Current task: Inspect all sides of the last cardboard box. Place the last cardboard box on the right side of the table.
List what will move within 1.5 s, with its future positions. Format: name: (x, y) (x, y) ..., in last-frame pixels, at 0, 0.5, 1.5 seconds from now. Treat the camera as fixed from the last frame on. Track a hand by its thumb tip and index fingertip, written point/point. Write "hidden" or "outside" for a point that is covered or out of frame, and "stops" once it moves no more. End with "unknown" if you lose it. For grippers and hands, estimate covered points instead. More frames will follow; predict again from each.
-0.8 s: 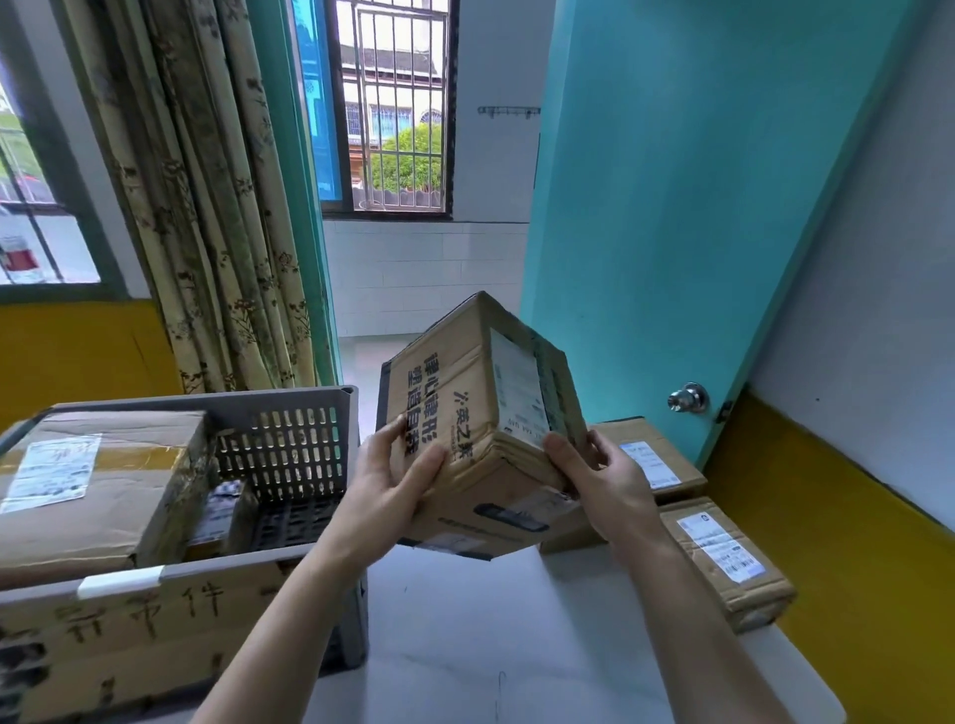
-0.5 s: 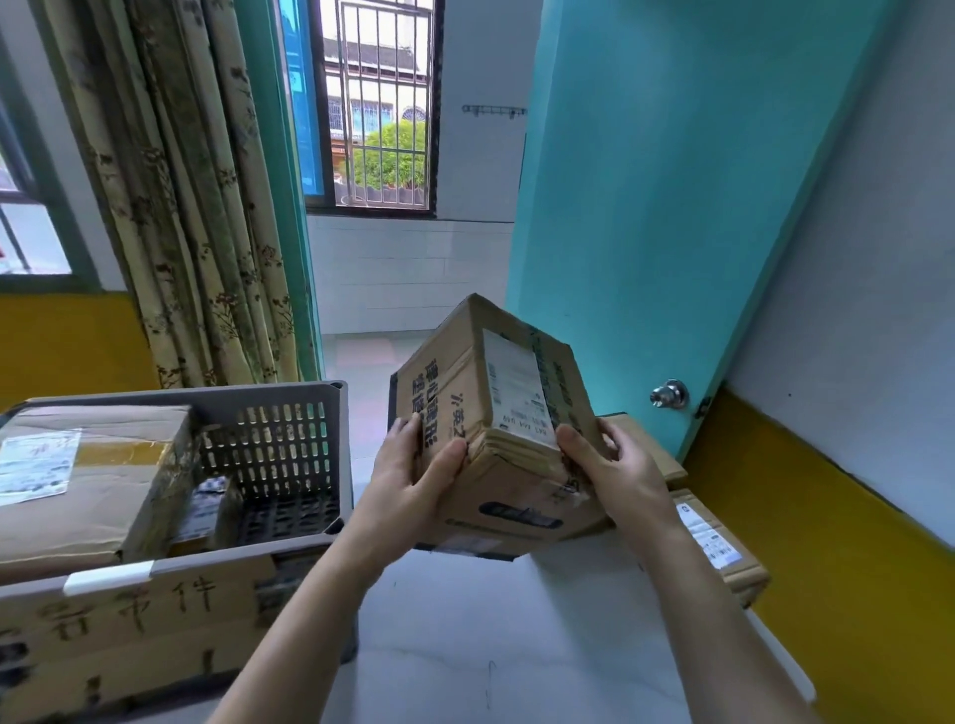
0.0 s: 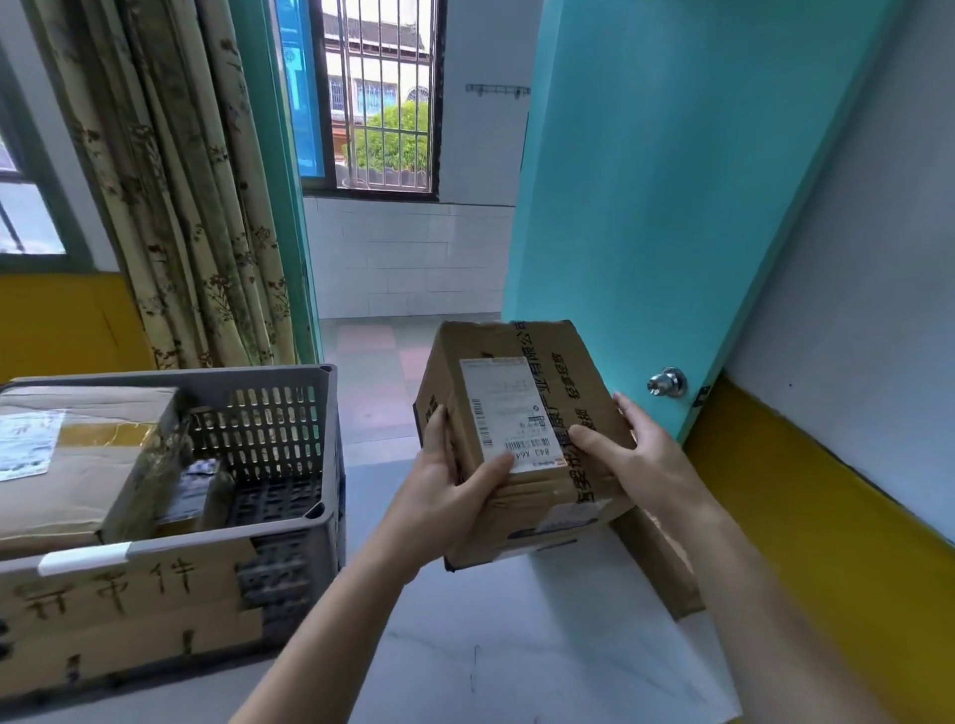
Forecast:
brown cardboard box with black print and white label: (522, 440) (634, 502) (629, 543)
left hand: (509, 451)/(468, 400) (629, 514)/(575, 467) (621, 551)/(582, 521)
right hand: (568, 425)/(594, 394) (677, 481)/(680, 439) (663, 537)/(665, 504)

